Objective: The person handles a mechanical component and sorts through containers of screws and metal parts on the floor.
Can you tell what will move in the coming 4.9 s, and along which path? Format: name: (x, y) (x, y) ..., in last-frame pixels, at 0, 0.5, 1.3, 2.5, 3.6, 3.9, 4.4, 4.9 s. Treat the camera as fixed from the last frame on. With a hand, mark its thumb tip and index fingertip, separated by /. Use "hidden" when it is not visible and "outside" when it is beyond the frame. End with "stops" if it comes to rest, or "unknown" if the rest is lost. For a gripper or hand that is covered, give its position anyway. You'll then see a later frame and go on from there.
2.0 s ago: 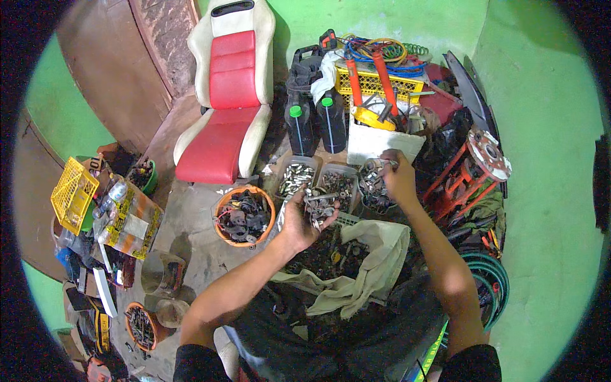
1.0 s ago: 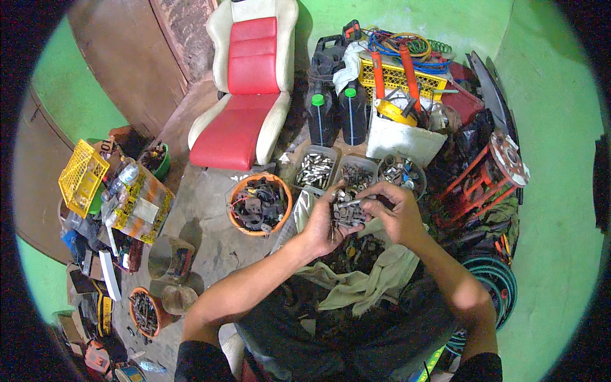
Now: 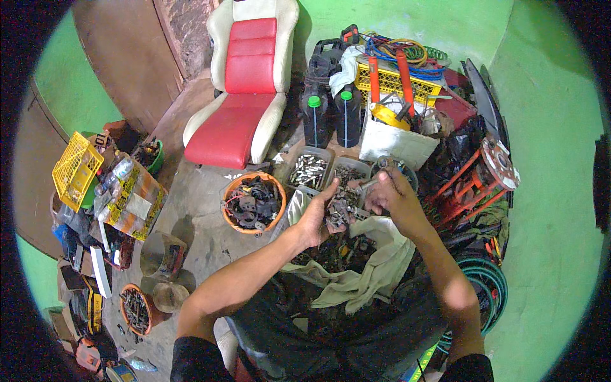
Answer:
handful of small metal parts and bolts: (340, 210) (324, 196) (346, 204) (331, 201) (340, 206) (340, 208) (340, 206) (343, 212)
left hand: (335, 177)/(354, 195) (311, 174)/(332, 179) (337, 177)/(353, 187) (325, 173)/(341, 186) (325, 174)/(350, 183) (330, 178)/(350, 195) (337, 178)/(352, 194) (342, 185)/(353, 199)
right hand: (382, 173)/(372, 170) (367, 230)/(372, 232) (349, 205)/(357, 190) (394, 162)/(383, 164) (352, 205)/(358, 191) (352, 205)/(355, 192) (385, 175)/(378, 173) (346, 207)/(355, 197)

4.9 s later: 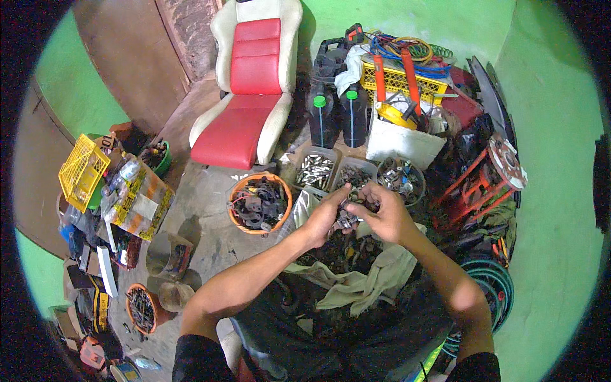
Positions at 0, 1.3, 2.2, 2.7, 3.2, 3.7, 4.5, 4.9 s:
handful of small metal parts and bolts: (347, 214) (344, 211) (329, 205) (337, 202) (346, 198) (343, 203) (331, 207) (333, 210)
left hand: (346, 186)/(358, 201) (340, 182)/(355, 197) (328, 183)/(346, 185) (327, 174)/(348, 176) (323, 175)/(344, 181) (333, 179)/(357, 183) (319, 186)/(343, 187) (326, 187)/(343, 192)
right hand: (350, 208)/(359, 199) (355, 210)/(360, 203) (374, 205)/(374, 205) (343, 202)/(354, 188) (344, 216)/(353, 188) (355, 222)/(360, 182) (353, 220)/(347, 205) (347, 215)/(344, 204)

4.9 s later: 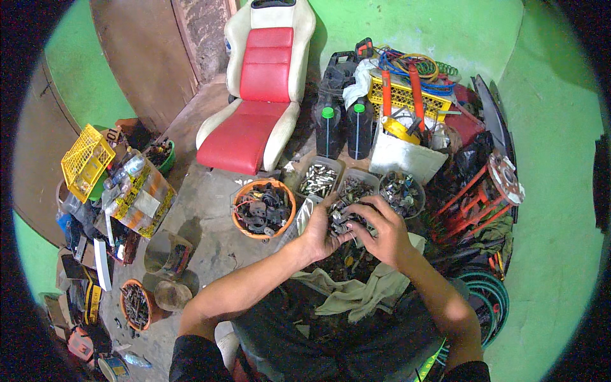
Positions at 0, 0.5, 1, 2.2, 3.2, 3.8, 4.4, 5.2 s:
handful of small metal parts and bolts: (341, 218) (351, 223) (352, 221) (346, 224) (334, 205) (343, 209) (345, 223) (344, 222)
left hand: (335, 195)/(351, 200) (349, 193)/(367, 210) (349, 193)/(369, 208) (338, 185)/(363, 212) (315, 168)/(346, 187) (323, 172)/(352, 187) (330, 179)/(360, 201) (330, 181)/(359, 209)
right hand: (355, 222)/(353, 212) (369, 214)/(365, 209) (391, 197)/(386, 185) (387, 197)/(382, 195) (385, 197)/(382, 196) (372, 213)/(370, 202) (366, 225)/(359, 203) (387, 218)/(390, 222)

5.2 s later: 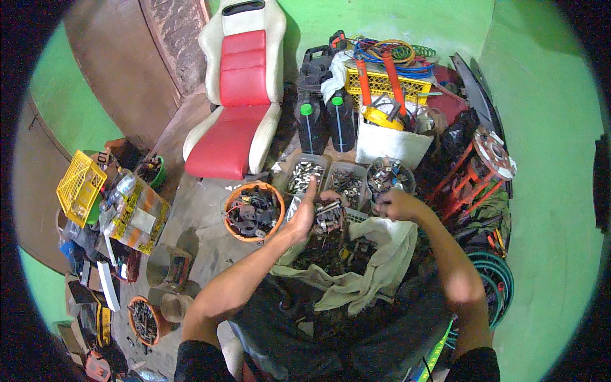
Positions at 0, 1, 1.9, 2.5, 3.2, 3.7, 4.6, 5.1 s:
handful of small metal parts and bolts: (328, 216) (332, 208) (341, 216) (339, 211) (333, 211) (328, 204) stops
left hand: (310, 176)/(343, 201) (307, 173)/(342, 189) (334, 187)/(354, 199) (326, 181)/(353, 192) (322, 182)/(342, 192) (314, 179)/(339, 185) (312, 181)/(339, 182) (312, 181)/(336, 185)
right hand: (375, 208)/(379, 211) (347, 213)/(344, 196) (352, 207)/(353, 190) (369, 185)/(367, 183) (342, 215)/(349, 206) (377, 184)/(366, 188) (341, 220)/(349, 209) (356, 206)/(352, 202)

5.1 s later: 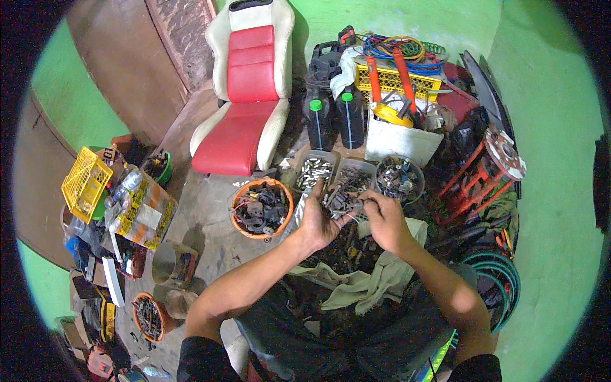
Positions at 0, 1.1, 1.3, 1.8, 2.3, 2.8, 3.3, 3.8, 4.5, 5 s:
handful of small metal parts and bolts: (341, 203) (336, 208) (324, 199) (306, 193) (325, 186) (347, 191) (351, 193) (341, 199) (345, 195) (345, 201)
left hand: (320, 179)/(345, 183) (327, 183)/(350, 186) (312, 178)/(334, 183) (302, 167)/(325, 174) (310, 173)/(325, 168) (329, 177)/(342, 177) (333, 178)/(358, 182) (329, 179)/(353, 184) (356, 200)/(351, 193) (363, 209)/(354, 191)
right hand: (366, 204)/(361, 200) (352, 218)/(354, 213) (373, 192)/(367, 201) (375, 202)/(374, 203) (355, 182)/(359, 167) (346, 201)/(355, 178) (351, 208)/(356, 184) (354, 207)/(358, 197) (368, 198)/(369, 186) (375, 199)/(366, 190)

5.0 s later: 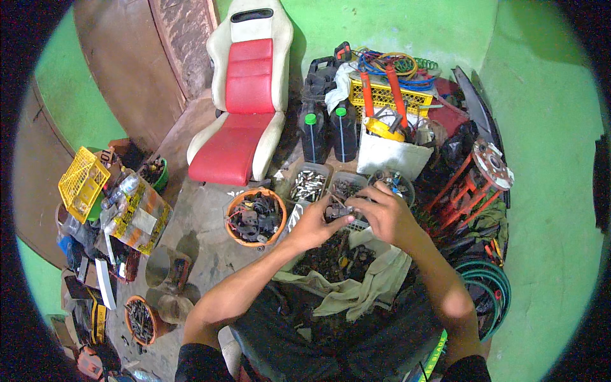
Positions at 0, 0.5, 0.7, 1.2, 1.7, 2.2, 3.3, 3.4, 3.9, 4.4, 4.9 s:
handful of small metal parts and bolts: (336, 209) (329, 201) (327, 204) (335, 204) (346, 217) (350, 218) (345, 209) (345, 210) (336, 207) (328, 205) (330, 208)
left hand: (353, 217)/(345, 201) (344, 205)/(332, 192) (341, 209)/(331, 194) (349, 213)/(343, 199) (351, 228)/(350, 207) (357, 230)/(357, 211) (348, 220)/(347, 196) (349, 221)/(348, 197) (348, 219)/(347, 200) (320, 183)/(338, 196) (320, 182)/(339, 204)
right hand: (364, 208)/(356, 199) (399, 180)/(397, 177) (397, 209)/(395, 207) (382, 187)/(381, 178) (353, 211)/(352, 199) (355, 207)/(355, 202) (350, 218)/(357, 202) (351, 219)/(357, 203) (361, 207)/(361, 201) (357, 211)/(353, 202) (360, 213)/(355, 202)

